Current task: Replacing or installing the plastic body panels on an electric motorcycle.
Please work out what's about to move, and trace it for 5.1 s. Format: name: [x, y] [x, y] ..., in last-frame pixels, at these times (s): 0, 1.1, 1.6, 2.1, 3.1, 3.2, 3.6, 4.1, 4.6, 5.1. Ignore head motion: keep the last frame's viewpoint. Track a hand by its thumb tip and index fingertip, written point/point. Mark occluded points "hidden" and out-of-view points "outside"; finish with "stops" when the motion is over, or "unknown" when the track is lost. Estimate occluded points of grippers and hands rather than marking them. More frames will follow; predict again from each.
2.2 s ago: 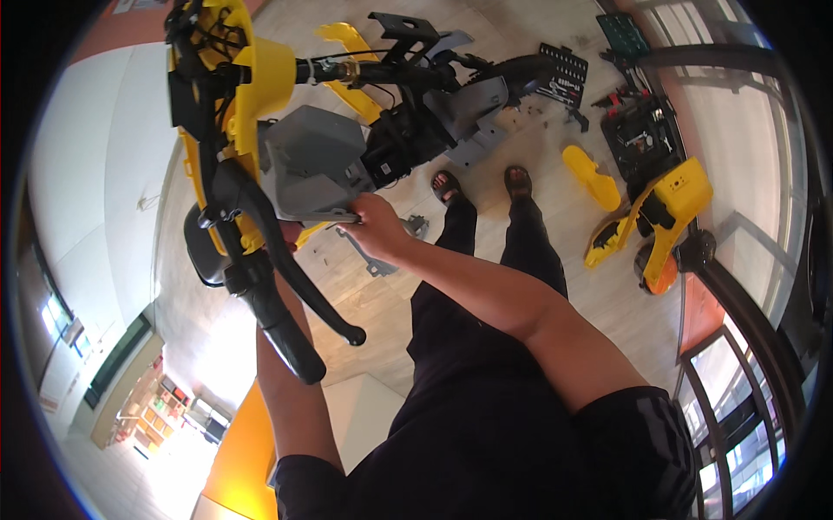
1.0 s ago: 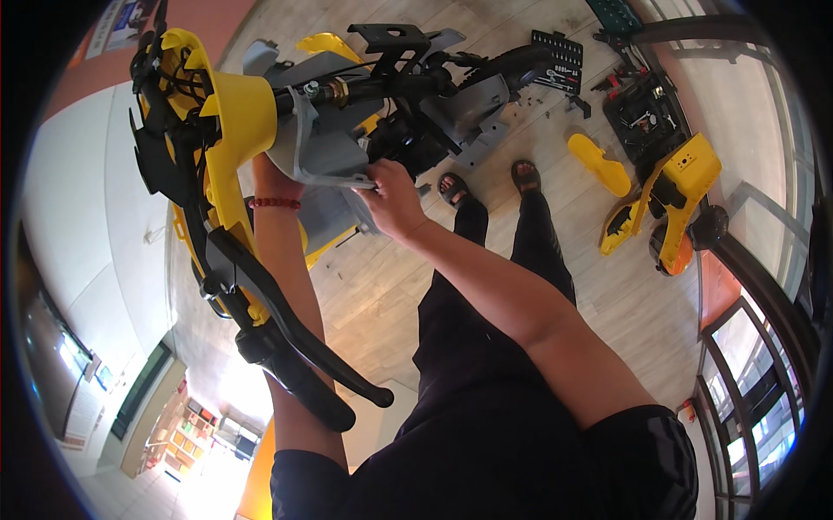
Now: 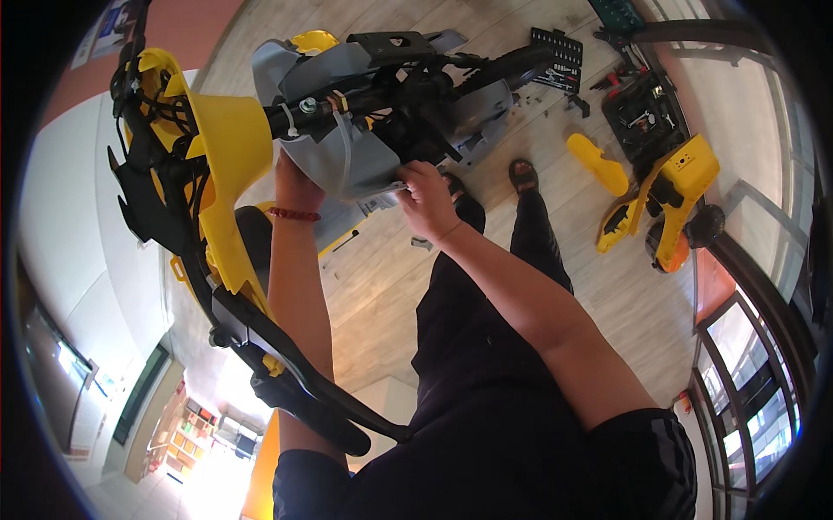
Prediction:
gray plastic leg shield panel: [349, 162] [361, 150] [361, 149] [363, 152] [353, 161] [378, 168] stops
black screwdriver with angled socket end: hidden [337, 187] [325, 184] [331, 185] [328, 206] [333, 234] [478, 303] [526, 330] [492, 376] [536, 324]
right hand: [396, 187]/[393, 177] [404, 176]/[402, 167] [404, 177]/[404, 171] [408, 177]/[407, 170] [515, 218]/[515, 215] [524, 213]/[523, 213] [500, 271]/[493, 272] [532, 328]/[528, 331] [498, 389]/[499, 379] [535, 343]/[536, 338]

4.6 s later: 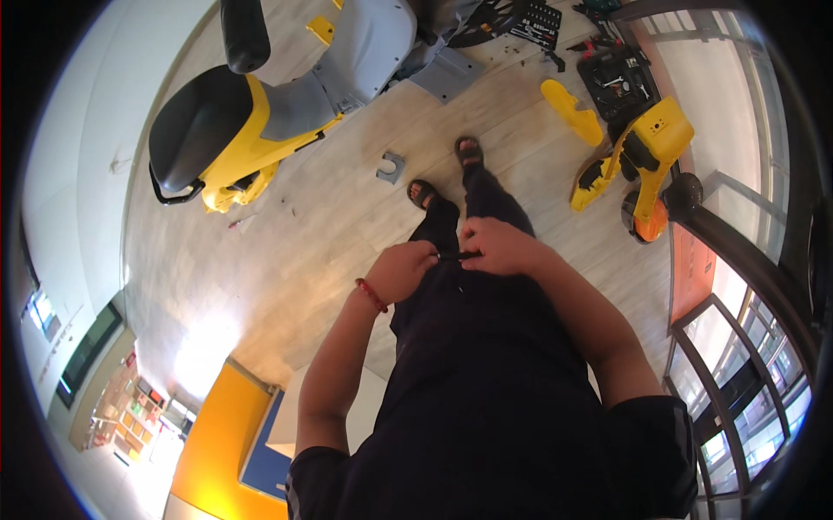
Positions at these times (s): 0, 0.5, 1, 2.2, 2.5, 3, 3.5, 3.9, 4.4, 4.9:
gray plastic leg shield panel: [368, 39] [368, 39] [368, 39] [368, 39] [368, 39] [392, 31] [405, 36] [415, 40] [412, 39] [396, 66]
black screwdriver with angled socket end: [456, 256] [511, 198] [520, 186] [479, 147] stops
left hand: [434, 259]/[433, 255] [392, 234]/[393, 222] [338, 213]/[342, 203] [324, 80]/[314, 71] [324, 77]/[314, 69] [334, 48]/[328, 44] [350, 40]/[345, 28] [376, 52]/[354, 24] [373, 46]/[354, 20] [369, 44]/[350, 19]
right hand: [465, 262]/[466, 251] [510, 210]/[510, 209] [505, 189]/[497, 191] [478, 152]/[482, 155] [477, 138]/[483, 140] [382, 60]/[386, 53] [388, 56]/[391, 62] [392, 56]/[394, 61] stops

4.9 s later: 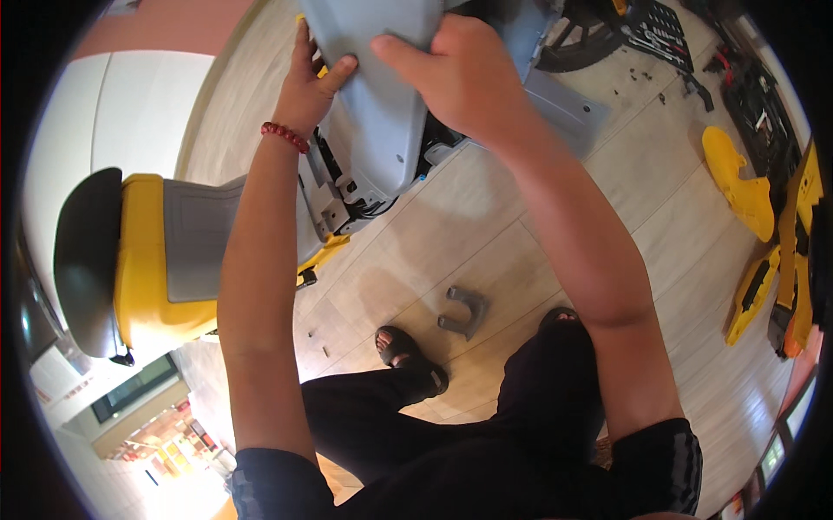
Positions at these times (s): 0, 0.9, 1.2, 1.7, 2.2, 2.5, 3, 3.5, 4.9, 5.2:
gray plastic leg shield panel: [375, 71] [378, 37] outside outside outside outside outside outside outside outside
left hand: [354, 63]/[310, 25] [353, 196]/[341, 166] [365, 206]/[347, 168] [369, 207]/[355, 171] [377, 205]/[361, 172] [381, 202]/[365, 170] [382, 199]/[368, 171] [374, 204]/[361, 172] unknown
right hand: [374, 46]/[418, 64] [396, 47]/[417, 56] [384, 45]/[400, 52] [397, 50]/[411, 58] [431, 53]/[439, 53] [451, 45]/[453, 36] [450, 40]/[455, 29] [424, 49]/[432, 44] [378, 54]/[393, 61] [387, 44]/[400, 52]

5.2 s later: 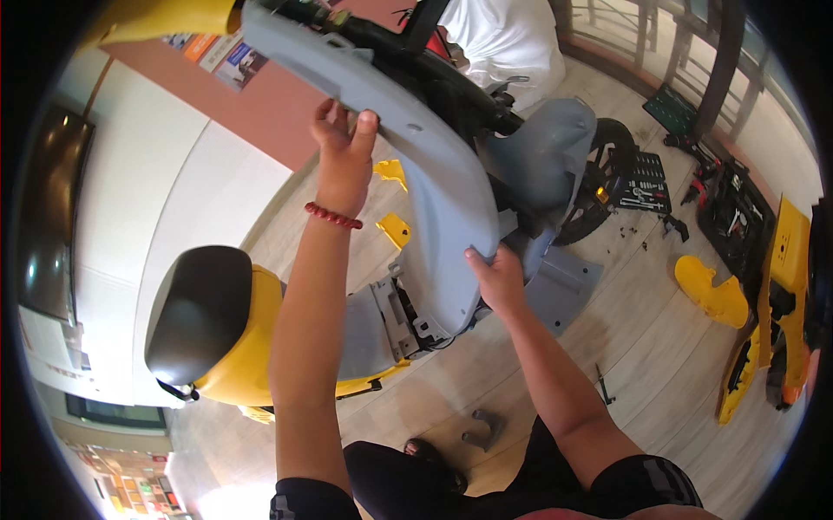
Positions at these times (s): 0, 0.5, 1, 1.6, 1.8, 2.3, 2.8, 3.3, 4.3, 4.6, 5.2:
gray plastic leg shield panel: [432, 175] [477, 172] [450, 172] [468, 167] [462, 172] [461, 175] [467, 196] [462, 221] [451, 272] [444, 277] [450, 270]
left hand: [366, 112]/[333, 99] [417, 152]/[383, 120] [433, 278]/[432, 262] [466, 309]/[436, 271] [469, 306]/[437, 268] [461, 300]/[435, 262] [438, 309]/[432, 284] [425, 315]/[414, 287] [407, 338]/[409, 317] [427, 339]/[421, 309] [445, 349]/[436, 311]
right hand: [467, 250]/[471, 253] [485, 252]/[486, 243] [496, 247]/[500, 229] unknown

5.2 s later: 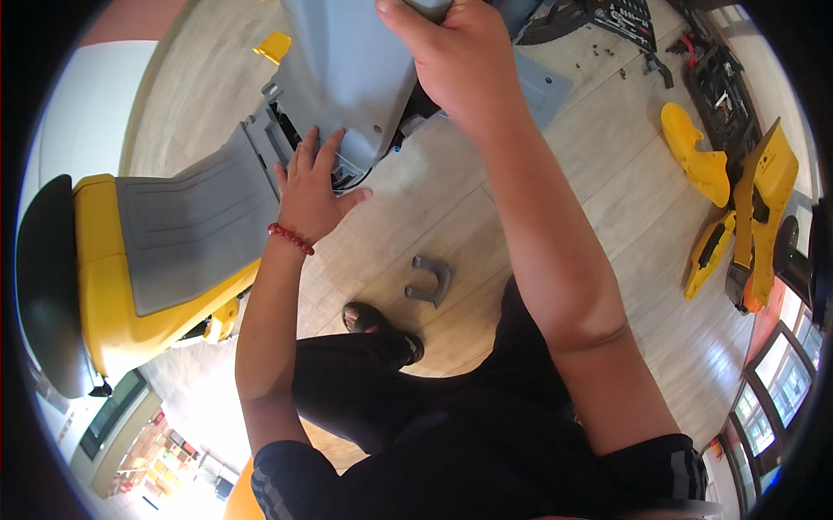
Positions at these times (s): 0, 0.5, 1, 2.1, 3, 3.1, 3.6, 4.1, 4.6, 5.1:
gray plastic leg shield panel: [351, 58] [344, 77] outside outside outside outside outside outside outside outside
left hand: [361, 189]/[338, 134] [352, 174]/[335, 133] [365, 176]/[334, 135] [362, 178]/[340, 144] [355, 181]/[331, 143] [351, 187]/[327, 148] [359, 179]/[327, 142] [357, 178]/[326, 139] unknown
right hand: outside/[388, 6] outside/[384, 10] [368, 9]/[399, 32] [340, 35]/[351, 29] [350, 31]/[363, 30] [357, 29]/[372, 30] [370, 29]/[393, 40] [379, 35]/[396, 42] [364, 153]/[364, 138] [364, 175]/[360, 156]

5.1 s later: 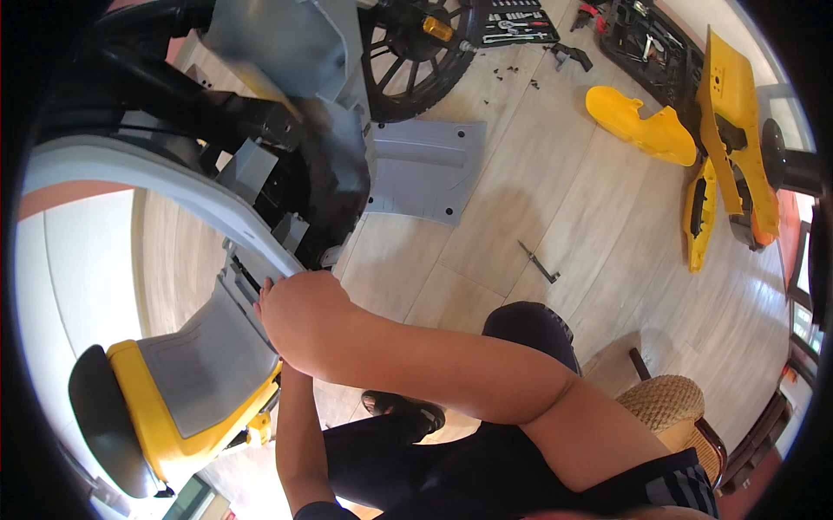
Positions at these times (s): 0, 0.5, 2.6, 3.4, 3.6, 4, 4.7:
gray plastic leg shield panel: [176, 185] [195, 164] [169, 178] [184, 179] [189, 179] [183, 180] [189, 174]
right hand: [288, 330]/[284, 313] [290, 324]/[295, 310] [317, 292]/[304, 266] [315, 291]/[302, 270] [304, 295]/[297, 272] [300, 285]/[297, 263] [296, 288]/[298, 272]

